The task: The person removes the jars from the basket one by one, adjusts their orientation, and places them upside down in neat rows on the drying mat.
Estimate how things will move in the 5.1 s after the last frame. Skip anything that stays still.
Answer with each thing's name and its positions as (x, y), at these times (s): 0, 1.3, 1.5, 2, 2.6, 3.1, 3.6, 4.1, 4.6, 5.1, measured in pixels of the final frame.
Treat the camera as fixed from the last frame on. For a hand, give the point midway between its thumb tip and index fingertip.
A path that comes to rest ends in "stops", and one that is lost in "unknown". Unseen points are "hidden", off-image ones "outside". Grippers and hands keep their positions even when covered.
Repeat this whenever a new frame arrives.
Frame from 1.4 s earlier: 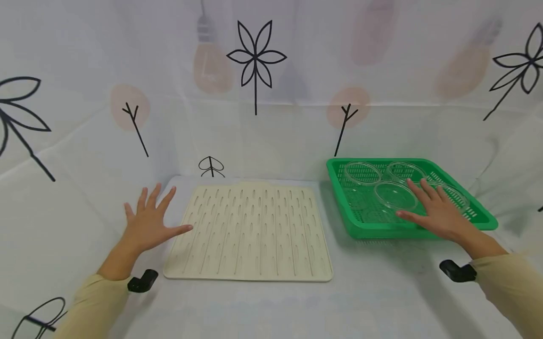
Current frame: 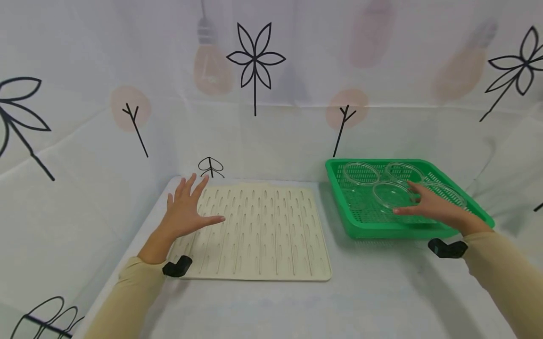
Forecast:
clear plastic jar: (389, 205) (382, 199) (379, 196) (375, 191) (365, 186) (355, 182) (345, 178) (330, 178) (315, 180) (302, 182)
right hand: (411, 196) (401, 182) (398, 178) (389, 170) (372, 163) (356, 160) (344, 160) (329, 163) (312, 169) (302, 176)

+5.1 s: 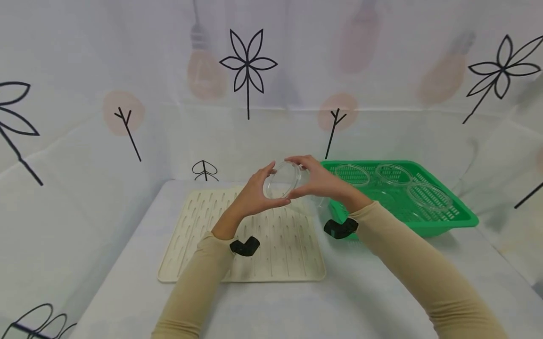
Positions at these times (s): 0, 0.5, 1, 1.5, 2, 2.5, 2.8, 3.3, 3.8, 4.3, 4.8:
clear plastic jar: (295, 184) (291, 184) (287, 179) stops
left hand: (289, 181) (287, 184) (279, 180) (273, 179) (273, 177) (272, 176) (272, 177) (272, 176) (272, 180) (272, 188) (276, 193)
right hand: (294, 177) (291, 179) (303, 170) (313, 173) (314, 186) (304, 199) (302, 197) (308, 192) (314, 187) (317, 178) (314, 172)

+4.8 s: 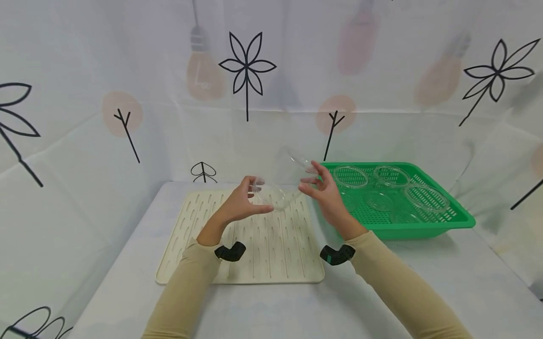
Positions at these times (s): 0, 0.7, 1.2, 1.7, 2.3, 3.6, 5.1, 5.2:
clear plastic jar: (283, 179) (281, 178) (280, 178) (279, 178) (271, 178) (262, 177) (254, 185) (251, 186)
left hand: (275, 195) (277, 197) (278, 198) (278, 197) (268, 193) (243, 202) (183, 264) (181, 266)
right hand: (313, 173) (307, 171) (303, 171) (301, 170) (294, 170) (283, 167) (268, 182) (266, 183)

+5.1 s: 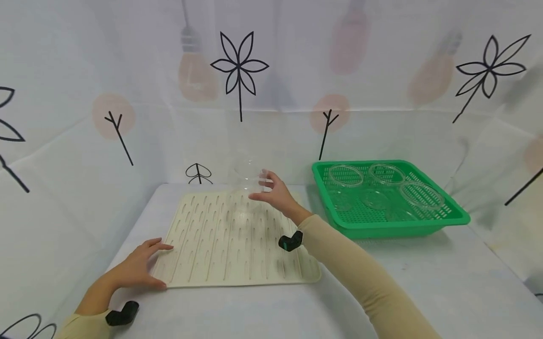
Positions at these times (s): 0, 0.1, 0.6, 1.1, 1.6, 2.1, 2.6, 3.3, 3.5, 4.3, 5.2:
clear plastic jar: (248, 186) (245, 187) (234, 191) (224, 194) (216, 197) stops
right hand: (263, 183) (260, 184) (249, 187) (237, 189) (232, 191) (238, 190) (248, 184) (267, 175) (274, 173) (305, 163) (339, 156)

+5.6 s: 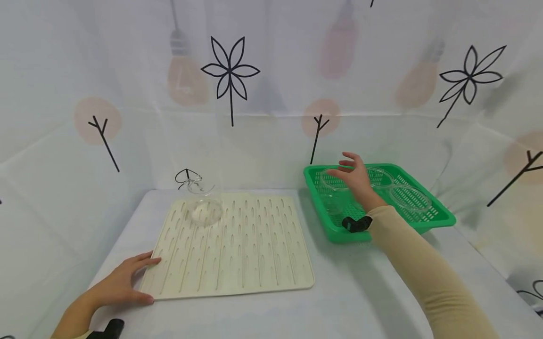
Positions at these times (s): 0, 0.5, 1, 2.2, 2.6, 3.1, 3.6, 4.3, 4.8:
clear plastic jar: (334, 192) (334, 192) (334, 192) (332, 188) (334, 181) (335, 175) (335, 173) (326, 177) (313, 181)
right hand: (345, 160) (357, 164) (356, 174) (349, 180) (352, 173) (354, 166) (352, 165) (344, 169) (329, 173)

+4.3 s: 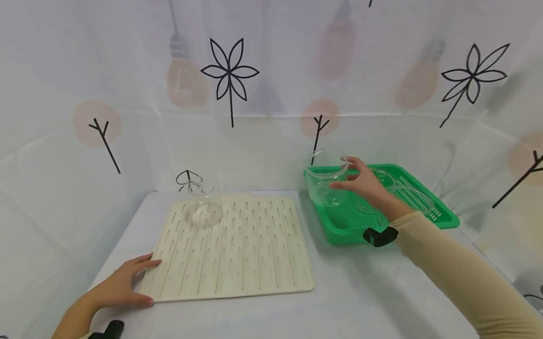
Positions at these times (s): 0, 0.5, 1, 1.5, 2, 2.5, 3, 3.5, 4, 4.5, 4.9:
clear plastic jar: (327, 178) (314, 182) (302, 186) (290, 187) (283, 191) (278, 193) (277, 195) (276, 196) (275, 194) (273, 192) (273, 187)
left hand: (165, 283) (166, 280) (193, 252) (225, 228) (250, 206) (263, 191) (273, 191) (275, 195) (270, 194) (260, 192) (257, 191)
right hand: (345, 170) (331, 174) (320, 177) (305, 179) (295, 183) (287, 187) (283, 195) (282, 197) (290, 181) (304, 175) (304, 189)

